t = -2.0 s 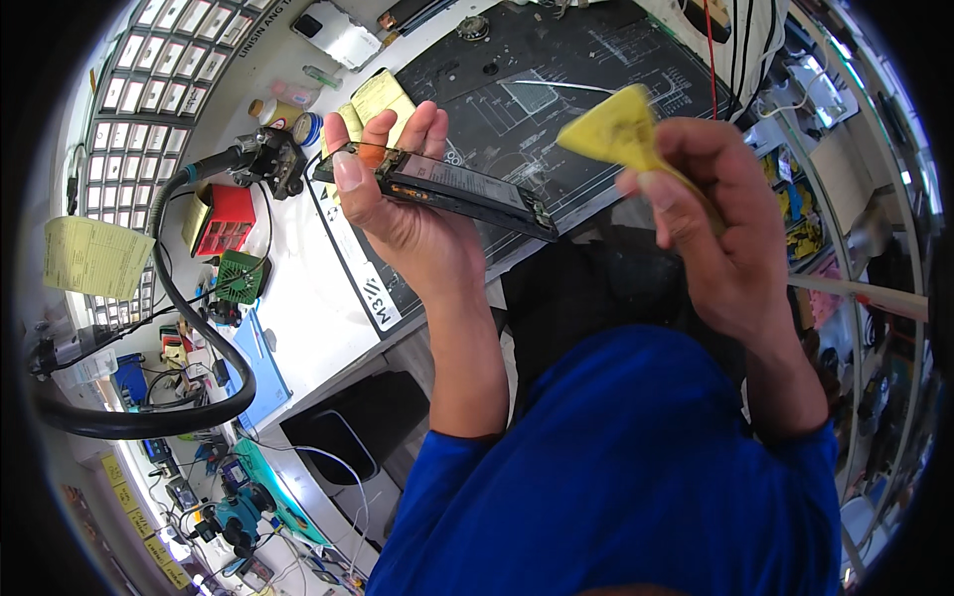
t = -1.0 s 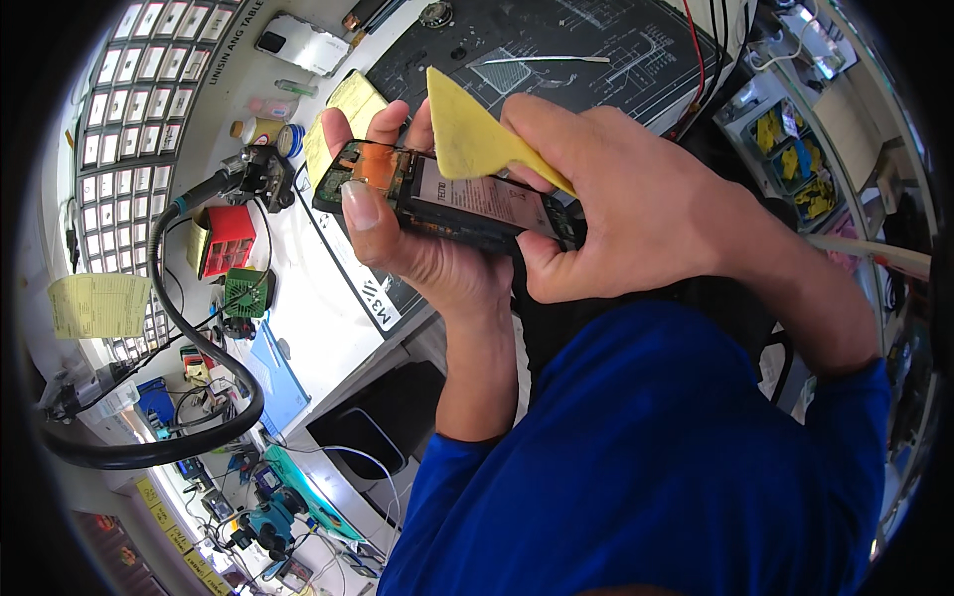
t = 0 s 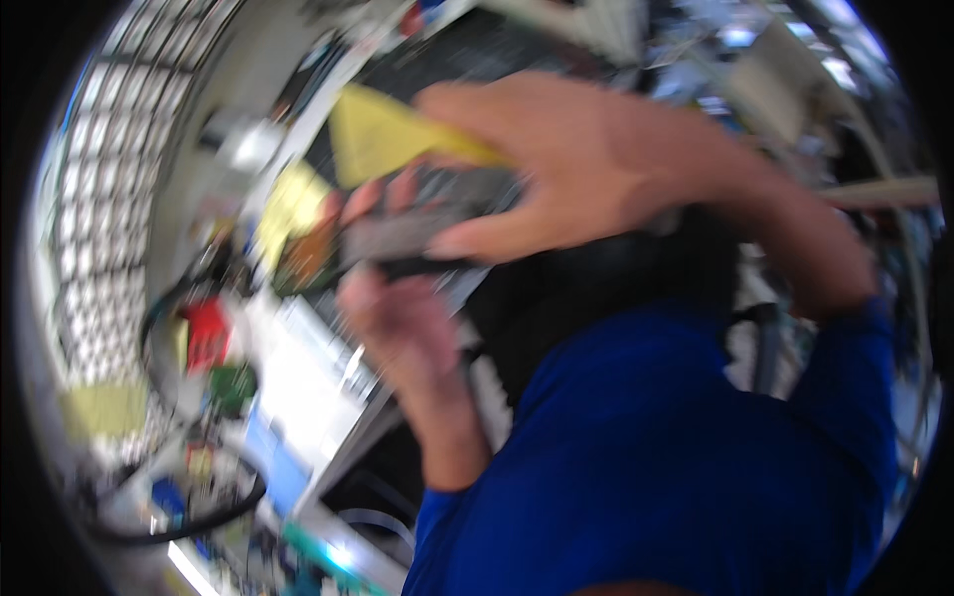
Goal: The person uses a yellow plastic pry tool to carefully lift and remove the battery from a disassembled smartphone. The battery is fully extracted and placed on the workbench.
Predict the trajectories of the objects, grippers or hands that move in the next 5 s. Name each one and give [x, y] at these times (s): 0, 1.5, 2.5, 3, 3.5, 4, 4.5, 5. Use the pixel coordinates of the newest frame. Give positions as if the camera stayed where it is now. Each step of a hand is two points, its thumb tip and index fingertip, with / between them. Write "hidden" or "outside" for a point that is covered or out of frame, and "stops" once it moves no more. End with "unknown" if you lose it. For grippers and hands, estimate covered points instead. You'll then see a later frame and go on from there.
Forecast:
opened black smartphone: [391, 238] [592, 112] [375, 239] [295, 375] [284, 367] [291, 338] [486, 214] [618, 285]
yellow plastic pry tool: [400, 137] [814, 205] [523, 257] [423, 321] [424, 306] [413, 270] [598, 160] [677, 260]
phone battery with white label: [400, 235] [618, 106] [400, 211] [302, 334] [296, 325] [300, 292] [483, 191] [617, 277]
left hand: [347, 284]/[348, 194] [584, 137]/[520, 35] [384, 278]/[317, 181] [359, 493]/[218, 351] [311, 492]/[209, 344] [359, 473]/[207, 303] [350, 267]/[472, 185] [539, 227]/[664, 242]
right hand: [456, 253]/[456, 157] [821, 225]/[831, 205] [567, 279]/[528, 248] [433, 353]/[430, 315] [426, 334]/[424, 298] [416, 295]/[416, 277] [600, 201]/[575, 153] [701, 264]/[707, 272]

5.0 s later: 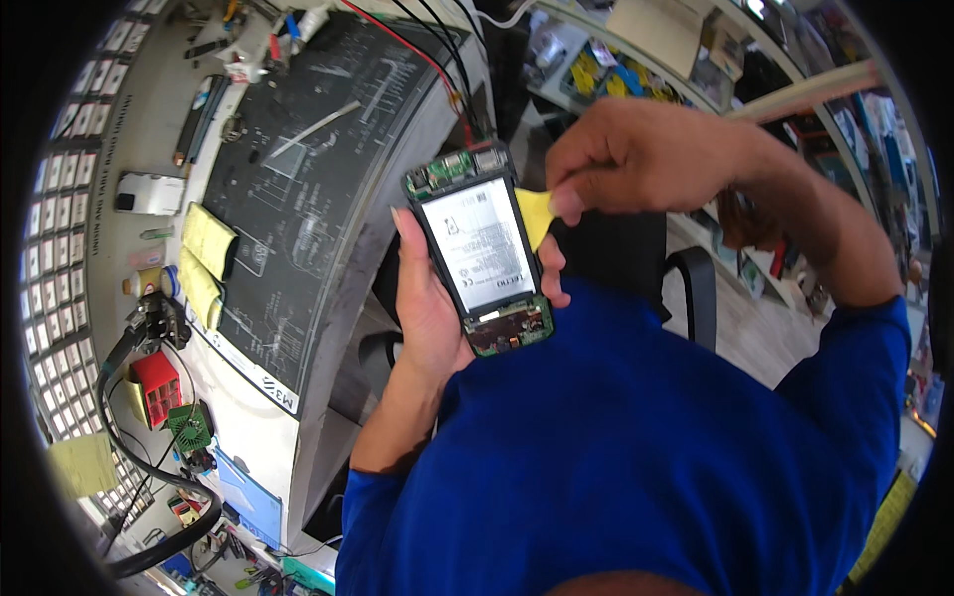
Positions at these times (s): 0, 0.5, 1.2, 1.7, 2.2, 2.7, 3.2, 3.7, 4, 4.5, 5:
opened black smartphone: [480, 250] [529, 262] [514, 243] [515, 231] [479, 227] [402, 191] [336, 208] [307, 202] [294, 229] [272, 221] [260, 226]
yellow plastic pry tool: [538, 212] [578, 236] [577, 204] [578, 179] [511, 152] [445, 131] [358, 171] [349, 158] [324, 214] [291, 274] [279, 241]
phone battery with white label: [477, 243] [530, 253] [513, 230] [515, 214] [475, 214] [391, 174] [350, 196] [310, 220] [288, 235] [275, 239] [266, 240]
left hand: [386, 211]/[526, 196] [451, 199]/[582, 210] [423, 197]/[555, 203] [431, 180]/[549, 171] [398, 192]/[513, 174] [310, 165]/[400, 138] [368, 195]/[306, 175] [345, 185]/[270, 181] [328, 212]/[248, 206] [317, 212]/[233, 227] [316, 210]/[222, 227]
right hand: [563, 209]/[581, 217] [584, 228]/[606, 234] [568, 225]/[594, 236] [560, 202]/[592, 215] [519, 199]/[556, 209] [432, 168]/[461, 154] [343, 208]/[356, 211] [318, 170]/[345, 163] [289, 248]/[312, 231] [295, 281]/[269, 265] [289, 265]/[275, 242]

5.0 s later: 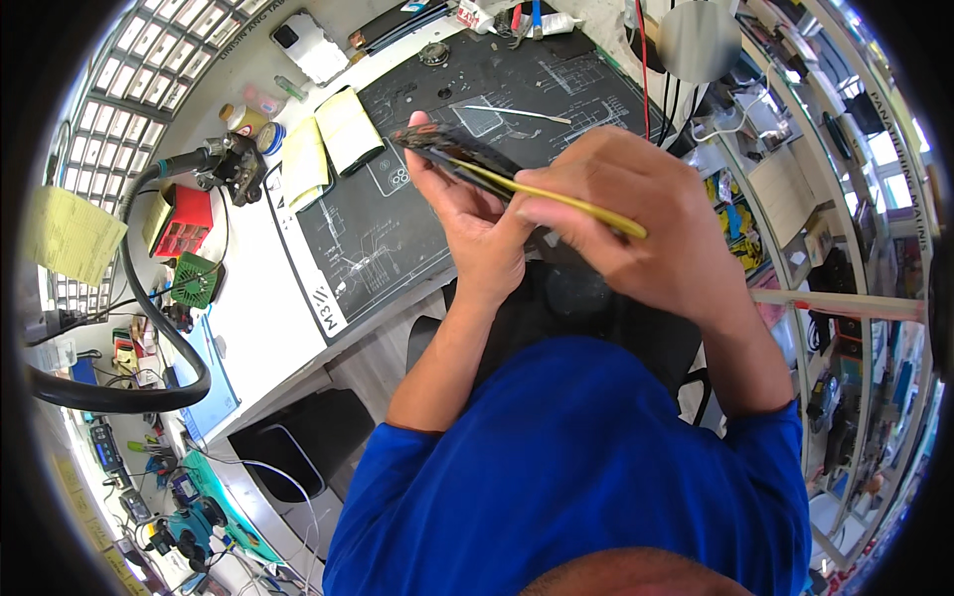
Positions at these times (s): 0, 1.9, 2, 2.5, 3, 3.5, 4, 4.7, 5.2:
opened black smartphone: [465, 156] [472, 170] [470, 169] [482, 147] [462, 151] [468, 169] [449, 151] [448, 160] [453, 168]
yellow plastic pry tool: [544, 195] [513, 223] [510, 221] [548, 154] [491, 204] [570, 133] [481, 172] [520, 187] [479, 197]
phone battery with white label: [462, 171] [457, 196] [455, 195] [467, 163] [449, 174] [445, 186] [442, 188] [437, 193] [447, 198]
left hand: [542, 186]/[411, 126] [545, 176]/[395, 148] [545, 176]/[395, 146] [541, 160]/[426, 117] [514, 178]/[401, 147] [495, 161]/[430, 121] [523, 184]/[402, 132] [548, 186]/[367, 138] [547, 204]/[383, 140]
right hand: [540, 221]/[537, 192] [535, 250]/[512, 219] [534, 248]/[513, 217] [560, 166]/[555, 150] [514, 229]/[494, 195] [593, 145]/[571, 131] [531, 194]/[536, 181] [591, 196]/[576, 179] [560, 232]/[566, 230]

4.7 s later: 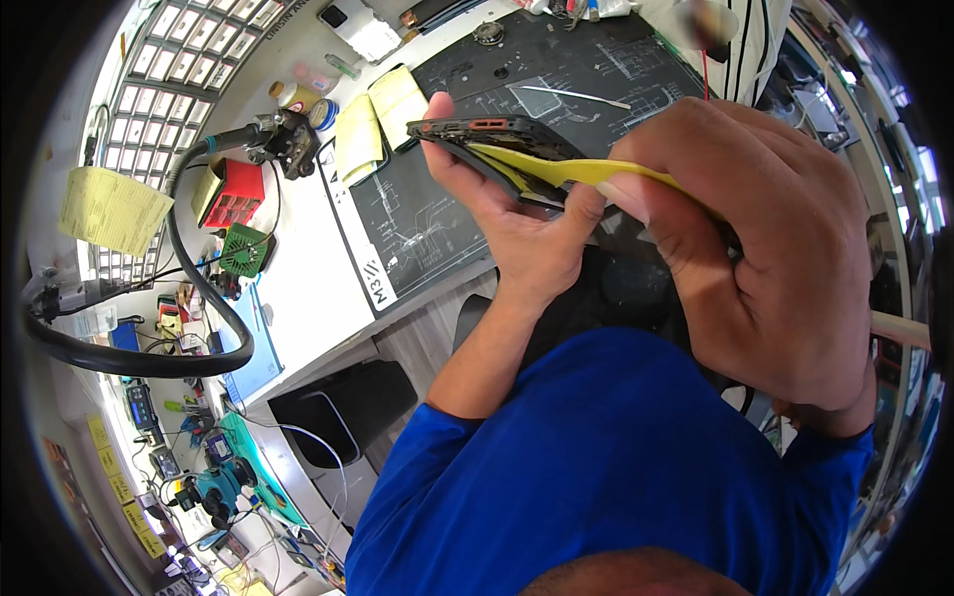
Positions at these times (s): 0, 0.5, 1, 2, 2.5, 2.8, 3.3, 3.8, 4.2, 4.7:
opened black smartphone: [507, 139] [512, 147] [483, 136] [637, 119] [663, 131] [649, 123] [627, 125] [639, 150] [664, 147] [738, 173]
yellow plastic pry tool: [581, 171] [539, 179] [532, 145] [858, 154] hidden hidden hidden hidden hidden [864, 301]
left hand: [610, 172]/[424, 113] [608, 190]/[440, 115] [566, 154]/[409, 116] [677, 135]/[582, 57] [705, 154]/[622, 58] [693, 139]/[610, 53] [656, 126]/[576, 69] [685, 172]/[604, 96] [707, 172]/[623, 82] [770, 215]/[712, 91]
right hand: [654, 186]/[640, 167] [621, 221]/[628, 220] [594, 224]/[595, 203] [876, 233]/[847, 213] unknown

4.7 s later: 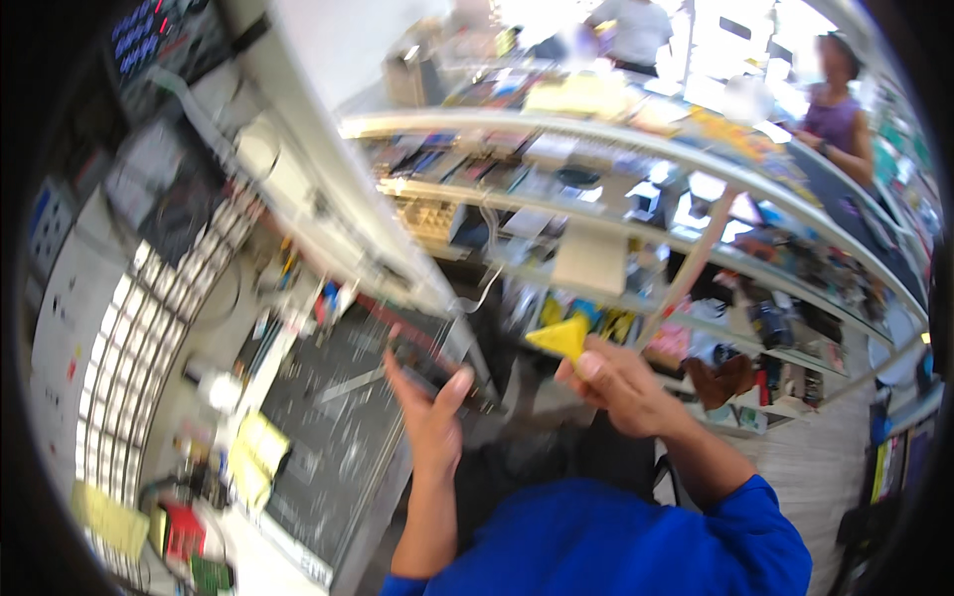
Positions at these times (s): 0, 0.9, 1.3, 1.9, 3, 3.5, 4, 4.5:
opened black smartphone: [435, 372] [385, 405] [363, 421] [362, 426] [361, 438] [354, 442] [356, 442] [366, 434]
yellow plastic pry tool: [566, 341] [389, 413] [373, 430] [374, 434] [384, 432] [383, 448] [382, 445] [392, 446]
phone battery with white label: hidden [389, 425] [372, 443] [371, 446] [352, 446] [339, 453] [353, 456] [362, 453]
left hand: [463, 378]/[396, 336] [442, 416]/[350, 384] [420, 424]/[325, 409] [410, 433]/[331, 408] [381, 435]/[320, 417] [343, 446]/[333, 418] [372, 448]/[318, 412] [383, 441]/[338, 413]
right hand: [584, 358]/[560, 381] [455, 435]/[440, 415] [437, 446]/[413, 417] [413, 446]/[406, 422] [430, 447]/[432, 442] [428, 460]/[428, 454] [424, 458]/[413, 445] [418, 471]/[401, 448]

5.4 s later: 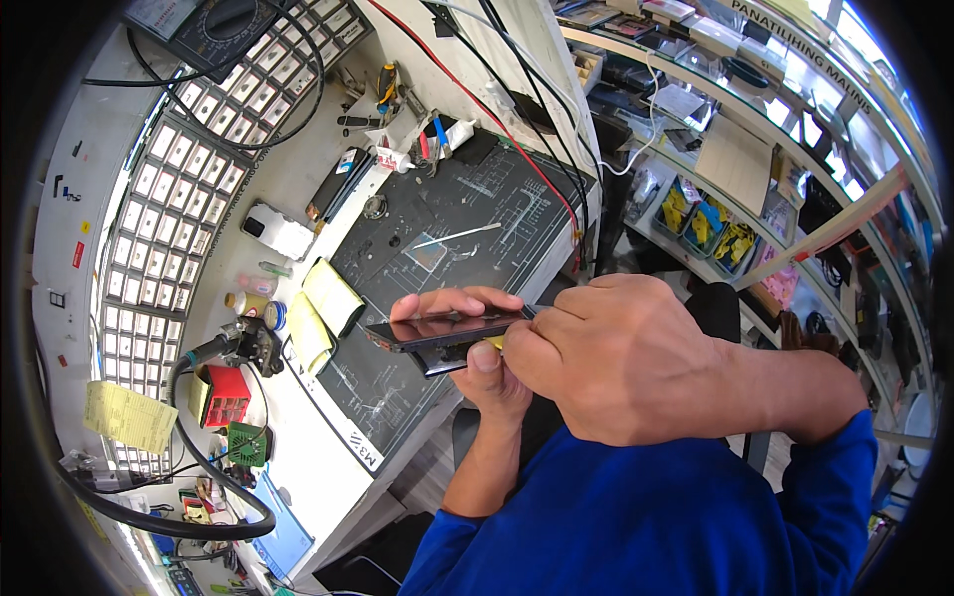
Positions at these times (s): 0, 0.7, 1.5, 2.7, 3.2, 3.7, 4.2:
opened black smartphone: [450, 328] [415, 350] [392, 375] [439, 268] [540, 289] [526, 363] [459, 305]
yellow plastic pry tool: [495, 343] [430, 362] [404, 388] hidden [708, 255] [609, 306] [567, 295]
phone battery with white label: [447, 361] [427, 372] [405, 394] [452, 294] [515, 277] [497, 281] [477, 285]
left hand: [486, 356]/[407, 292] [496, 340]/[387, 319] [455, 351]/[365, 342] [524, 314]/[430, 266] [527, 274]/[552, 244] [575, 331]/[571, 314] [456, 352]/[446, 276]
right hand: [551, 374]/[542, 357] [521, 384]/[512, 362] [449, 422]/[485, 396] [528, 339]/[549, 317] [694, 240]/[693, 228] [596, 321]/[570, 309] [542, 294]/[509, 271]

